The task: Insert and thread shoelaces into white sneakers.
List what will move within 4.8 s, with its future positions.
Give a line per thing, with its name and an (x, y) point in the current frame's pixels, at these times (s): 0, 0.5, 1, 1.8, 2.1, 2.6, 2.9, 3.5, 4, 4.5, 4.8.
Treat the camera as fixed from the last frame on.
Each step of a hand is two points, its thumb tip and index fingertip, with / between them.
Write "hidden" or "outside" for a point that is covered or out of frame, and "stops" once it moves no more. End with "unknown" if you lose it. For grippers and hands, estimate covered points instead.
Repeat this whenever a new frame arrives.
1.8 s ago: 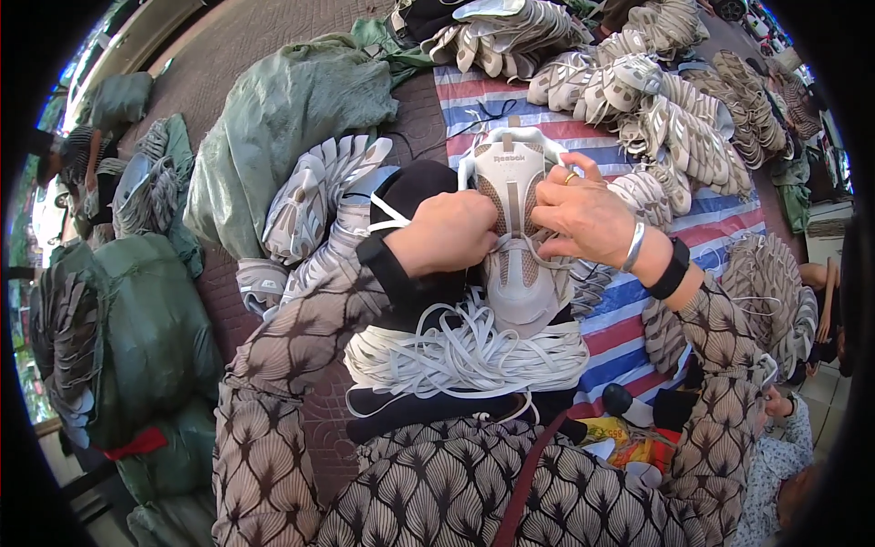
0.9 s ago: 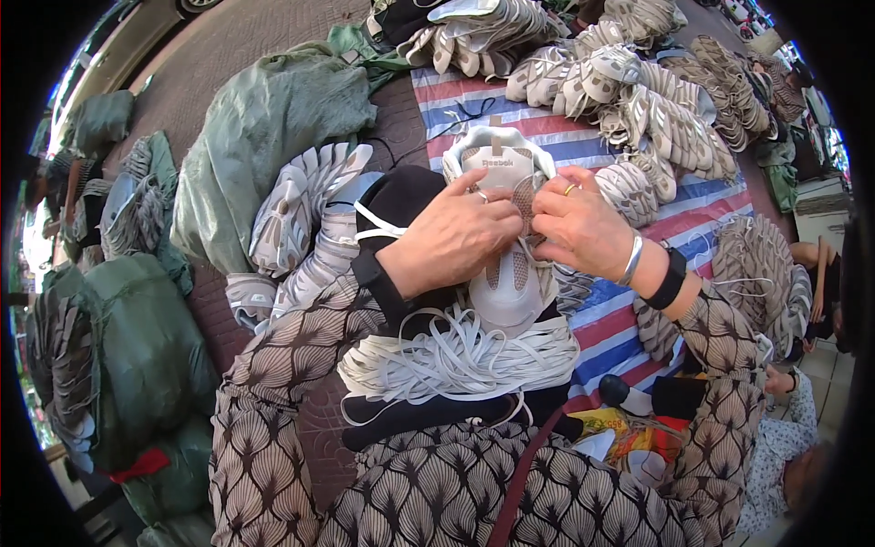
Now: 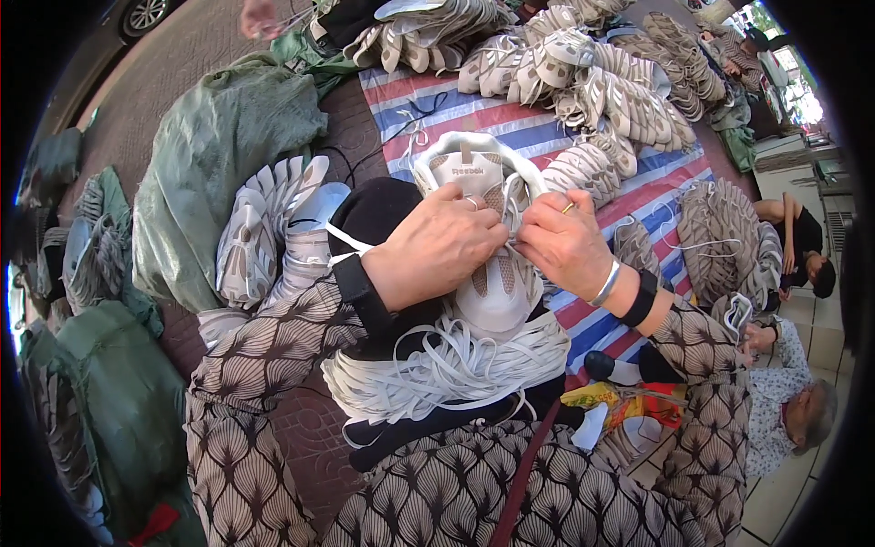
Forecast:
white flat shoelace: (511, 230) (504, 216) (489, 211) (499, 206) (495, 207) (460, 176) (456, 187) (465, 130) (452, 119) (483, 142) (478, 188)
left hand: (475, 253)/(481, 245) (485, 244)/(484, 236) (480, 247)/(481, 236) (483, 247)/(483, 235) (484, 244)/(483, 234) (431, 105)/(427, 108) (438, 112)/(436, 113) (397, 76)/(415, 80) outside (398, 209)/(402, 174) (455, 276)/(464, 255)
right hand: (524, 251)/(528, 243) (511, 226)/(514, 227) (497, 231)/(507, 218) (501, 231)/(504, 229) (490, 223)/(500, 224) (449, 76)/(438, 86) (444, 114)/(428, 127) outside outside outside (452, 119)/(457, 143)

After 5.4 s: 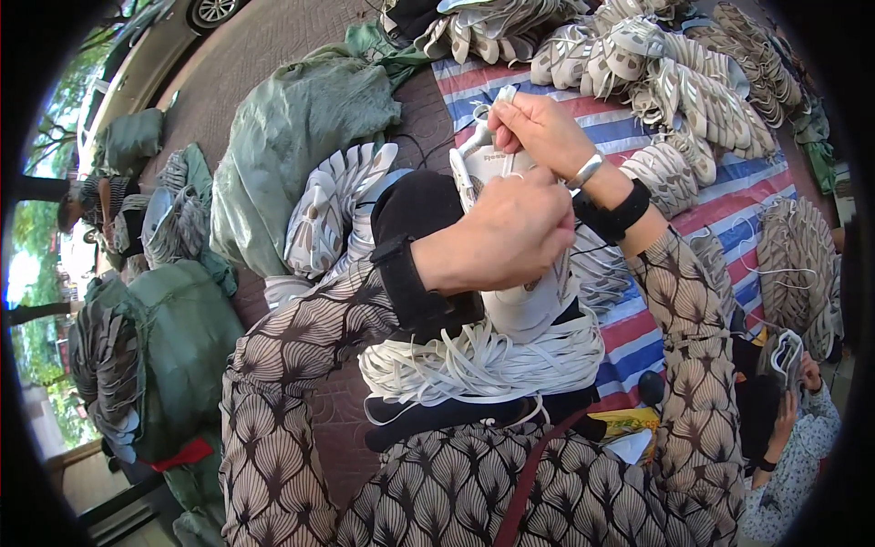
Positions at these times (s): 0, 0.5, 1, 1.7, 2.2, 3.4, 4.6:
white flat shoelace: (503, 150) (516, 139) (506, 177) (489, 175) (488, 177) (510, 184) (514, 173)
left hand: (554, 240)/(546, 228) (502, 337)/(533, 298) (492, 257)/(495, 240) (483, 251)/(491, 236) (477, 244)/(478, 231) (496, 253)/(489, 239) (520, 331)/(541, 292)
right hand: (494, 107)/(495, 131) outside (474, 89)/(489, 113) (504, 117)/(503, 132) (506, 117)/(503, 131) (531, 242)/(540, 234) (545, 105)/(539, 138)

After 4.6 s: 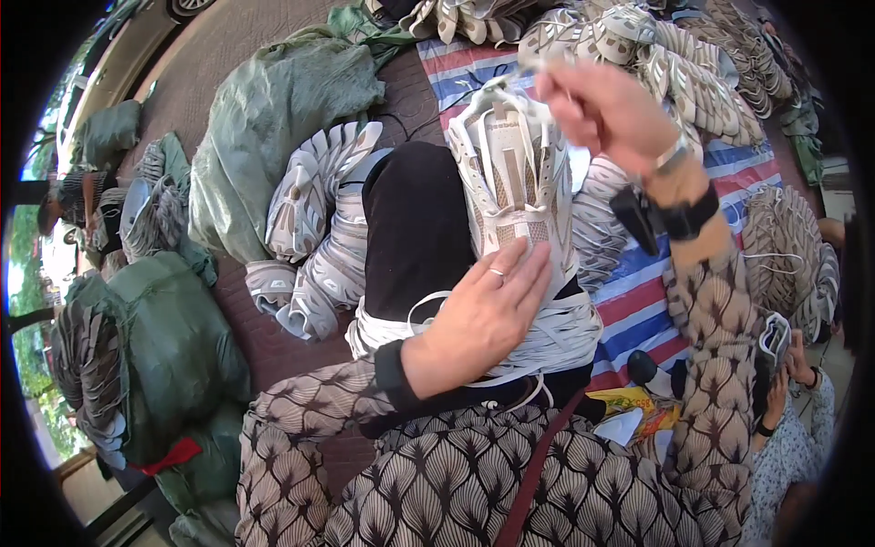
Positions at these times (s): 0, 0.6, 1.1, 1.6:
white flat shoelace: (517, 144) (515, 122) (490, 133) (505, 134)
left hand: (521, 307)/(543, 266) (525, 278)/(542, 252) (521, 219)/(533, 204) (516, 228)/(525, 219)
right hand: (550, 77)/(543, 109) outside (488, 59)/(485, 83) (493, 56)/(485, 80)

